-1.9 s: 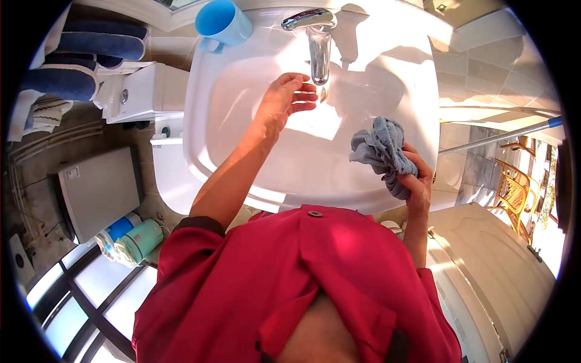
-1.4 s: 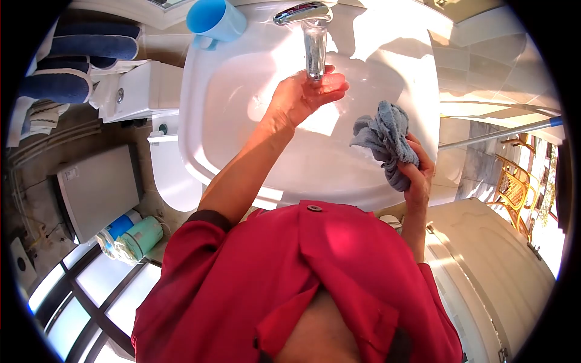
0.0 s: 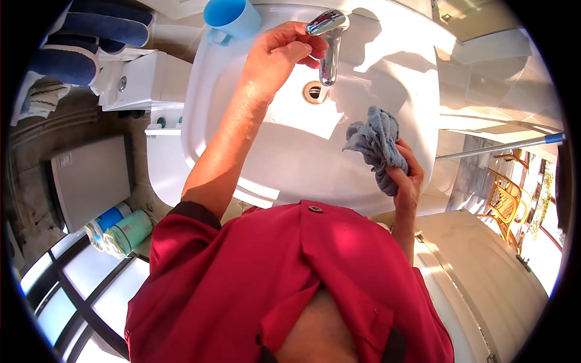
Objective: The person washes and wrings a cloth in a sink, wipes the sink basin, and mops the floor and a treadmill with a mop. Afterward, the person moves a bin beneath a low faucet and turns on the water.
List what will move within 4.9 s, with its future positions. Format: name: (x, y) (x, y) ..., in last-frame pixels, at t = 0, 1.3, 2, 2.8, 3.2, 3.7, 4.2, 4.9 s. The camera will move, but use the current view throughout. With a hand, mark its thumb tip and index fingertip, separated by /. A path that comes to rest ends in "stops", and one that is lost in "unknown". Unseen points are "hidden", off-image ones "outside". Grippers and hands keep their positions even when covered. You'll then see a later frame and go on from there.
gray-blue cloth: (378, 145) hidden (388, 140) (384, 140) (308, 166) (240, 104) (339, 102) (270, 37)
left hand: (306, 49)/(321, 36) (339, 99)/(345, 90) (301, 55)/(297, 29) (258, 97)/(262, 85) (237, 145)/(235, 131) (223, 151)/(221, 139) (221, 153)/(220, 145) (220, 151)/(220, 145)

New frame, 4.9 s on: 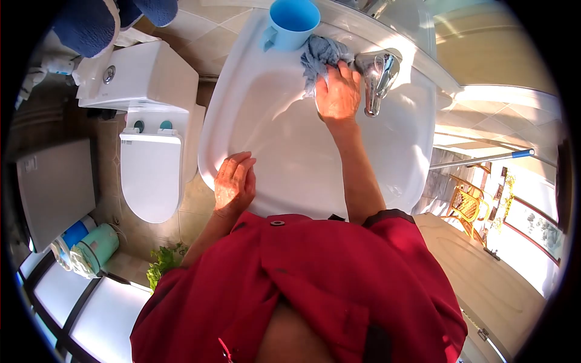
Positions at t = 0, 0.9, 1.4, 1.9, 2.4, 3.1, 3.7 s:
gray-blue cloth: (323, 57) (403, 130) (271, 157) (262, 198) (430, 225) (343, 153) (426, 179)
left hand: (248, 167)/(252, 160) (248, 167)/(253, 161) (248, 166)/(251, 160) (242, 170)/(242, 160) (262, 182)/(260, 173) (336, 166)/(332, 141) (418, 190)/(428, 181)
right hand: (322, 79)/(329, 68) (393, 140)/(406, 130) (279, 175)/(271, 160) (253, 214)/(249, 196) (431, 220)/(436, 216) (406, 243)/(405, 237) (467, 171)/(469, 170)

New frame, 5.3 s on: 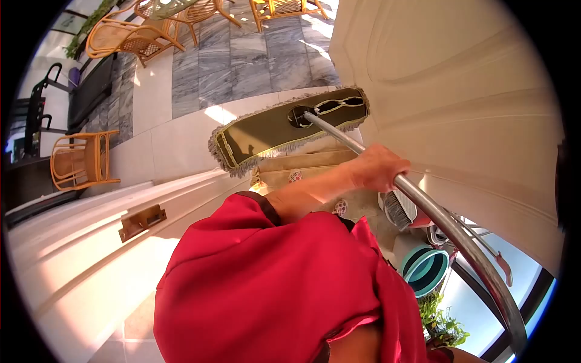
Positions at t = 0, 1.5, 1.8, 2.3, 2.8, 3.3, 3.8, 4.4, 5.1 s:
flat green dust mop with metal pole and blue grip: hidden (289, 168) (276, 171) (264, 174) (264, 168) (307, 223) (313, 227) (278, 171) (219, 107)

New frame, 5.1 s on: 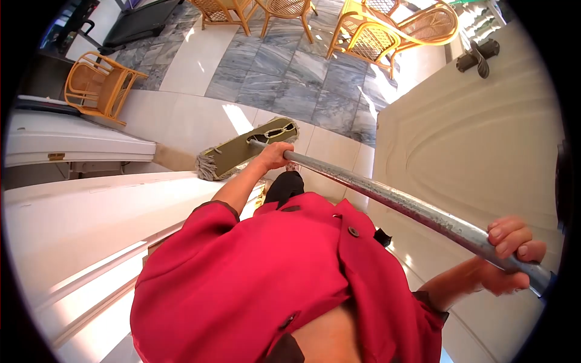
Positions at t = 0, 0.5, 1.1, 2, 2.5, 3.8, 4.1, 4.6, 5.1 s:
flat green dust mop with metal pole and blue grip: (271, 149) (220, 59) (183, 17) (121, 9) (108, 9) (121, 14) (112, 9) (105, 11) (107, 11)
left hand: (291, 161)/(289, 155) (262, 83)/(259, 82) (202, 44)/(202, 47) (144, 17)/(143, 18) (128, 8)/(128, 8) (120, 13)/(121, 13) (119, 12)/(119, 11) (113, 15)/(112, 14) (116, 14)/(114, 14)
right hand: (512, 300)/(519, 250) outside outside outside unknown

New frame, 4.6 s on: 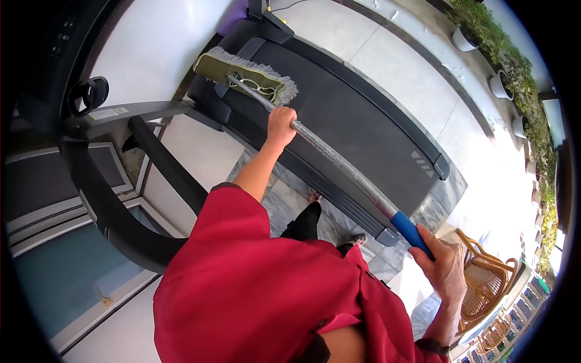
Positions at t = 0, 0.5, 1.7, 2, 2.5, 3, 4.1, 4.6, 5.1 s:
flat green dust mop with metal pole and blue grip: (269, 104) (304, 151) (300, 88) (360, 114) (449, 248) (432, 246) (403, 315) (426, 341) (402, 342)
left hand: (294, 121)/(293, 120) (327, 163)/(323, 163) (316, 111)/(315, 109) (367, 142)/(368, 142) (439, 280)/(439, 277) (436, 280)/(435, 277) (382, 270)/(380, 269) (416, 348)/(417, 346) (399, 335)/(399, 330)
right hand: (413, 251)/(423, 225) (445, 284)/(454, 270) (387, 251)/(400, 242) (423, 291)/(436, 284) outside outside outside unknown

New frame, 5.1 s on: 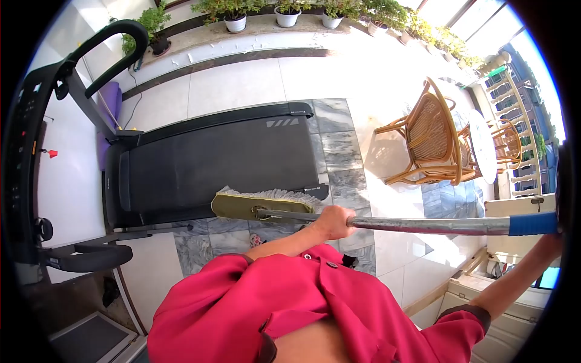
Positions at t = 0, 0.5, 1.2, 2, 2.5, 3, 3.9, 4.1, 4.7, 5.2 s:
flat green dust mop with metal pole and blue grip: (309, 217) (201, 243) (191, 258) (112, 347) (124, 350) outside (76, 352) (65, 344) (56, 303) (59, 283)
left hand: (355, 228)/(348, 225) (252, 234)/(245, 233) (246, 239)/(240, 240) (139, 300)/(138, 302) (114, 344)/(120, 348) outside unknown

